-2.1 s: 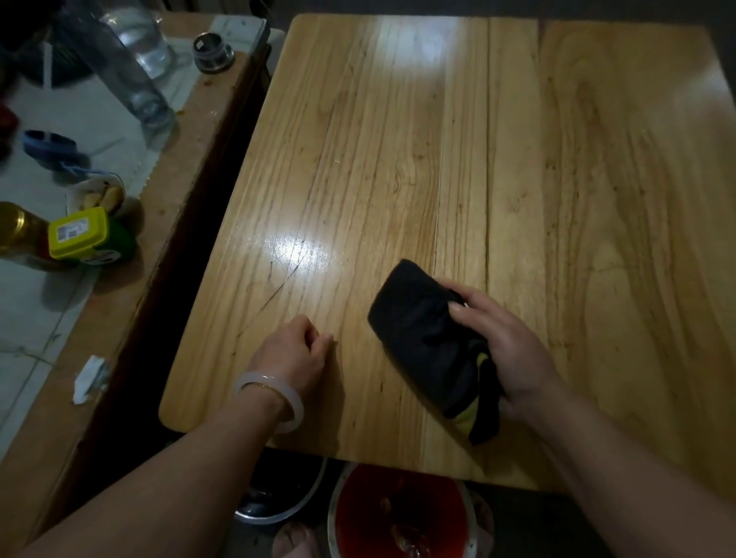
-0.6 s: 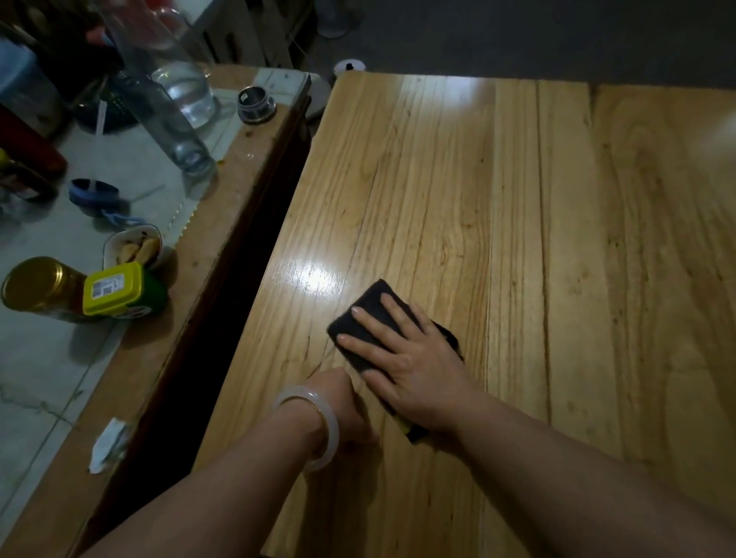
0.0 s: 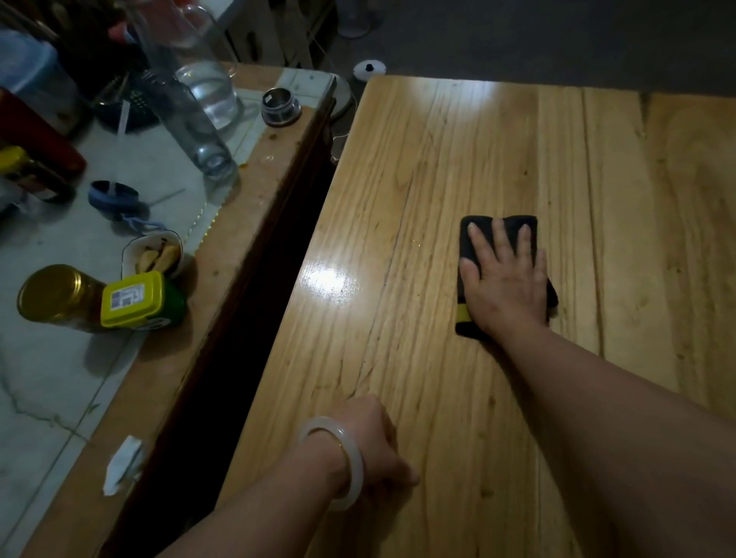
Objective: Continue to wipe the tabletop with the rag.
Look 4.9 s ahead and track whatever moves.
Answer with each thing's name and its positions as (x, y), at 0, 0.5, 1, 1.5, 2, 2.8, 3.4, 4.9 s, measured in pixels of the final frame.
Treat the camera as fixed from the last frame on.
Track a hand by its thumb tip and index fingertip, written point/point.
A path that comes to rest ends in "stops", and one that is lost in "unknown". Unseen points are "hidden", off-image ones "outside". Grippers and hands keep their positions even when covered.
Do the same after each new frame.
dark gray rag with yellow stripe: (501, 274) (364, 314) (530, 294) (479, 235) (351, 250) (558, 316) (551, 533) outside
left hand: (420, 473)/(393, 466) (415, 472)/(386, 472) (369, 319)/(353, 321) (378, 321)/(365, 316) (366, 322)/(359, 307) (369, 320)/(351, 316) (410, 353)/(391, 368) (513, 437)/(491, 419)
right hand: (468, 258)/(478, 222) (338, 328)/(317, 296) (503, 282)/(498, 246) (446, 222)/(453, 188) (325, 255)/(311, 229) (525, 309)/(527, 268) outside/(502, 512) outside

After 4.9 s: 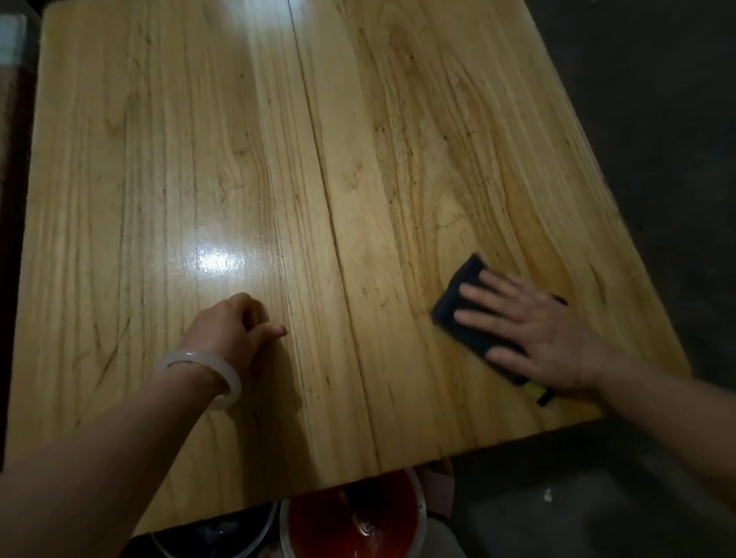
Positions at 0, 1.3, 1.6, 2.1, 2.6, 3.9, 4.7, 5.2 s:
dark gray rag with yellow stripe: (492, 324) (529, 335) (588, 265) (637, 324) (586, 378) (217, 466) (63, 495) outside
left hand: (282, 323)/(261, 318) (274, 330)/(254, 327) (274, 331)/(253, 329) (278, 328)/(259, 321) (284, 325)/(267, 325) outside outside outside
right hand: (485, 344)/(458, 305) (512, 358)/(492, 312) (559, 262)/(564, 221) (616, 309)/(649, 281) (551, 377)/(577, 335) (171, 536)/(185, 451) outside outside

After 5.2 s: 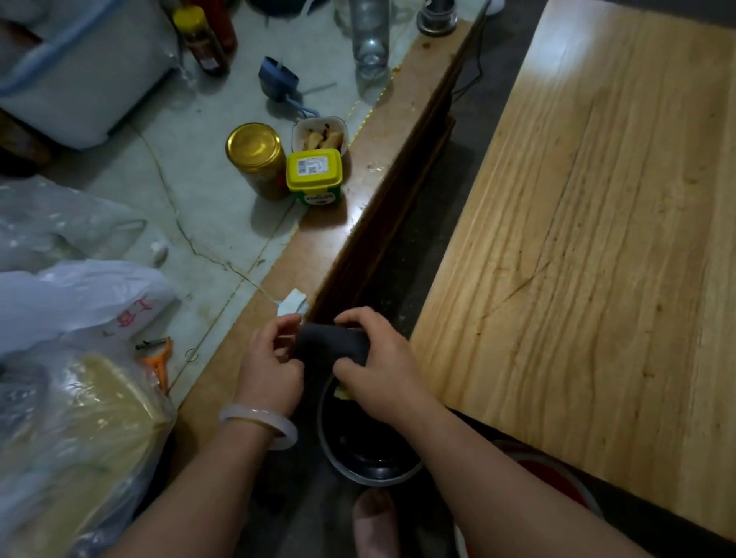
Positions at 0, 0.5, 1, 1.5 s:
dark gray rag with yellow stripe: (333, 349) (300, 324) (285, 293) (267, 265)
left hand: (297, 358)/(303, 317) (266, 308)/(265, 303) (247, 272)/(238, 267) (202, 276)/(192, 238)
right hand: (333, 361)/(330, 319) (308, 271)/(291, 292) (310, 290)/(317, 279) (285, 263)/(306, 243)

